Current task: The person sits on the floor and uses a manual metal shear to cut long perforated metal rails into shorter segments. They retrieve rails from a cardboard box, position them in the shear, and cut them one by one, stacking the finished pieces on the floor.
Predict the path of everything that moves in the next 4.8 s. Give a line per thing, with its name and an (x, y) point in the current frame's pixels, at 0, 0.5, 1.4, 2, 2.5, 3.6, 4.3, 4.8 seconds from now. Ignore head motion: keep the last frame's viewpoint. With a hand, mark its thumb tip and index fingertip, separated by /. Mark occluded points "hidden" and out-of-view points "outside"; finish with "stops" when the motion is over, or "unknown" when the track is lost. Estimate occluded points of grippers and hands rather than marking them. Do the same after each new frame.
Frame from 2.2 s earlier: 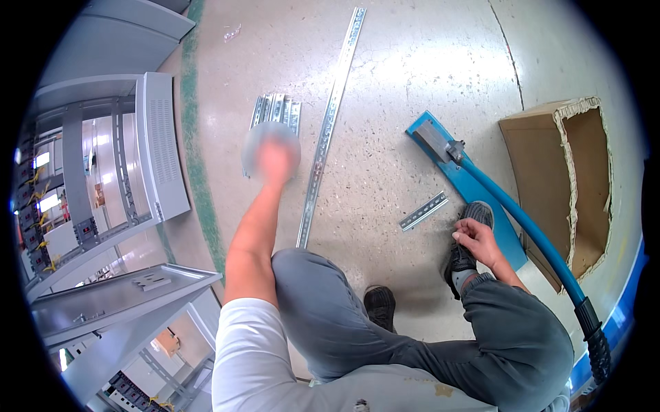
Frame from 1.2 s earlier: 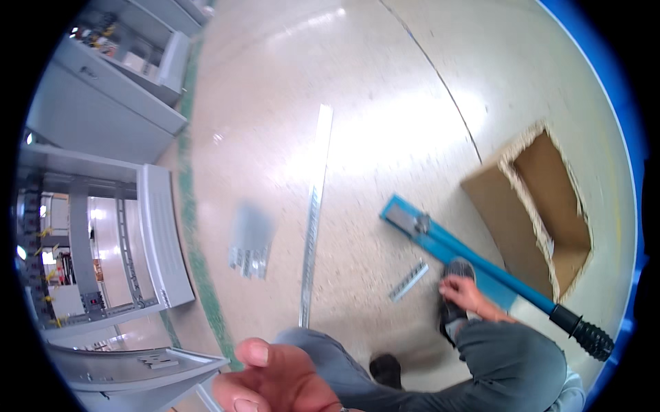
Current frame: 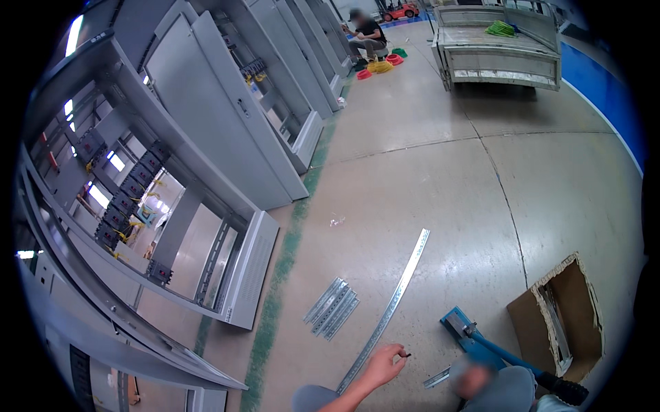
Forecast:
short perforated metal rail: (438, 378) (438, 378) (438, 378) (438, 378) (438, 378) (425, 370) (428, 339) (493, 313)
perforated metal rail: hidden hidden hidden hidden hidden (547, 309) (553, 307) (534, 322)
small dark marker stub: (406, 355) (401, 366) (397, 376) (407, 384) (416, 387) stops
left hand: (403, 359)/(402, 354) (398, 369)/(397, 366) (392, 379)/(391, 377) (403, 386)/(401, 384) (409, 370)/(401, 366) (410, 375)/(407, 372) (418, 355)/(419, 347) (483, 316)/(485, 315)
right hand: (457, 385)/(461, 380) (454, 378)/(457, 372) (463, 379)/(465, 378) (460, 387)/(463, 385) (462, 385)/(466, 380) (558, 318)/(557, 316) (551, 320)/(555, 322) (536, 326)/(538, 324)

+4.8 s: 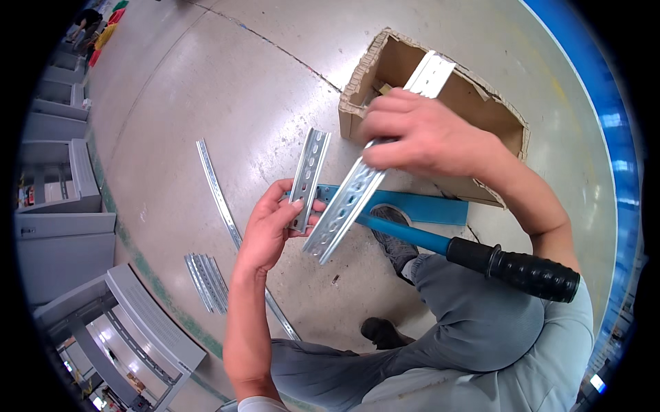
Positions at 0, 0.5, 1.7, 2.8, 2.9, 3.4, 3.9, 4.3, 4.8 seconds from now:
short perforated metal rail: (308, 180) (328, 201) (320, 206) (322, 208) (322, 208) (321, 205) (319, 210) (277, 294) (290, 287)
perforated metal rail: (379, 157) (358, 164) (339, 178) (347, 176) (347, 176) (343, 180) (341, 178) (286, 263) (300, 261)
blue metal shear with lever: (418, 237) (418, 237) (418, 237) (418, 237) (418, 237) (418, 237) (418, 237) (418, 237) (388, 213)
left hand: (299, 195)/(305, 185) (324, 216)/(329, 214) (307, 221)/(324, 211) (321, 233)/(323, 218) (320, 234)/(322, 218) (308, 230)/(319, 217) (325, 229)/(331, 234) (289, 302)/(295, 307) (299, 295)/(306, 300)
right hand: (388, 158)/(388, 157) (361, 166)/(355, 166) (336, 169)/(336, 174) (340, 176)/(334, 174) (343, 179)/(333, 175) (345, 179)/(337, 181) (336, 184)/(335, 189) (352, 185)/(344, 180) (355, 210)/(340, 196)

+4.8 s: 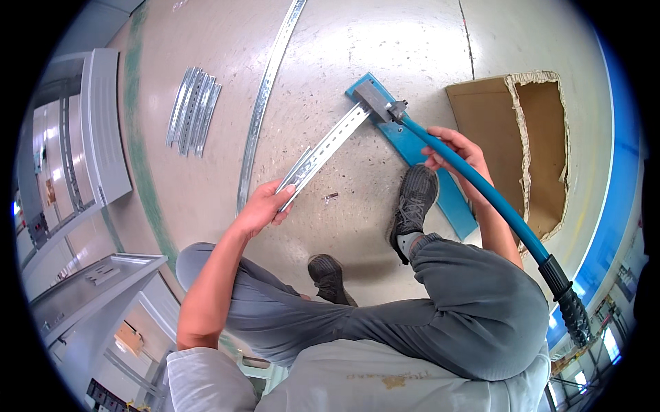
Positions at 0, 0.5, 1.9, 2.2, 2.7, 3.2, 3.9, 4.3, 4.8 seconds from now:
short perforated metal rail: (294, 171) (297, 172) (297, 171) (295, 167) (299, 167) (310, 157) (344, 124) (345, 122) (341, 130)
perforated metal rail: (323, 152) (325, 154) (326, 154) (324, 151) (328, 150) (334, 143) (367, 112) stops
blue metal shear with lever: (483, 185) (484, 186) (488, 172) (488, 172) (482, 184) (482, 188) stops
left hand: (293, 187)/(295, 196) (297, 187)/(298, 196) (298, 187)/(297, 196) (295, 182)/(294, 192) (297, 180)/(296, 190) (309, 170)/(307, 180) (344, 135)/(339, 148) (346, 133)/(343, 145) (340, 121)/(345, 145)
right hand: (437, 154)/(429, 130) (447, 155)/(438, 135) (468, 146)/(467, 127) (489, 137)/(491, 122) (494, 194)/(463, 176) (494, 194)/(470, 182) (492, 196)/(467, 182) (496, 194)/(465, 179) (493, 192)/(464, 176)

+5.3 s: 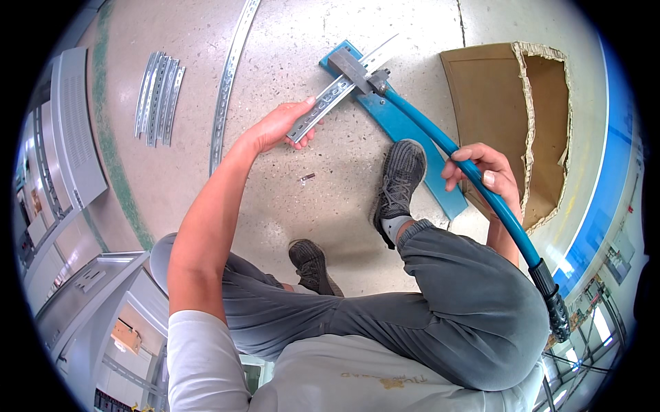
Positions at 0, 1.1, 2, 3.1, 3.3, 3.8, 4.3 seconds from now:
left hand: (313, 96)/(320, 122) (317, 105)/(319, 123) (323, 108)/(322, 123) (323, 107)/(323, 124) (322, 108)/(321, 125) (322, 108)/(320, 126) (326, 104)/(321, 123)

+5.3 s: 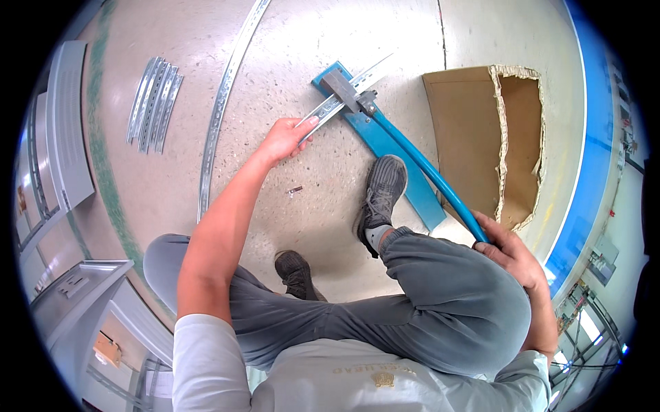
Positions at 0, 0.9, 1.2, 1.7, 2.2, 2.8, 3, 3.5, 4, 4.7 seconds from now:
short perforated metal rail: (312, 116) (313, 115) (313, 115) (313, 110) (312, 109) (303, 105) (306, 102) (308, 103) (313, 101) (303, 110)
perforated metal rail: (345, 96) (347, 94) (345, 94) (347, 92) (349, 93) (346, 90) (348, 87) (350, 90) (352, 88) (309, 111)
blue metal shear with lever: (449, 193) (450, 193) (437, 189) (421, 174) (422, 177) (406, 173) (408, 167) (401, 169) (438, 194) (524, 93)
left hand: (317, 118)/(310, 139) (317, 119)/(310, 140) (316, 119)/(309, 140) (315, 116)/(306, 137) (318, 110)/(310, 129) (303, 122)/(299, 127) (305, 121)/(301, 127) (308, 118)/(304, 124) (311, 118)/(307, 123) (295, 123)/(295, 128)
right hand: (480, 248)/(474, 212) (479, 245)/(476, 209) (466, 249)/(462, 214) (450, 252)/(451, 221) (444, 247)/(446, 216) (433, 218)/(440, 195) (429, 221)/(440, 195) (408, 201)/(426, 179) (464, 252)/(459, 222) unknown

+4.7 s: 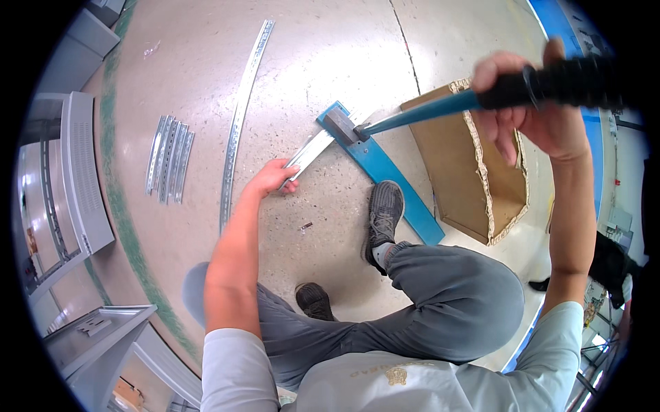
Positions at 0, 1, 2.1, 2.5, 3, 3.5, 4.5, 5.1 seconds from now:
short perforated metal rail: (303, 154) (316, 183) (324, 188) (314, 180) (314, 168) (306, 192) (315, 188) (321, 187)
perforated metal rail: (308, 156) (325, 179) (327, 186) (315, 178) (316, 165) (310, 190) (319, 186) (324, 184)
short perforated metal rail piece: (375, 116) (375, 116) (375, 116) (375, 116) (382, 85) (342, 184) (332, 174) (339, 173)
blue metal shear with lever: (454, 104) (460, 143) stops
left hand: (298, 167)/(298, 172) (324, 195)/(330, 191) (322, 170)/(338, 186) (321, 166)/(325, 177) (323, 157)/(326, 164) (311, 180)/(320, 185) (322, 180)/(330, 180) (328, 178)/(336, 178)
right hand: (561, 44)/(475, 84) (334, 162)/(332, 140) (334, 169)/(332, 153) (390, 123)/(386, 129) (383, 90)/(380, 93) (341, 193)/(338, 193) (332, 180)/(331, 179) (338, 178)/(337, 178)

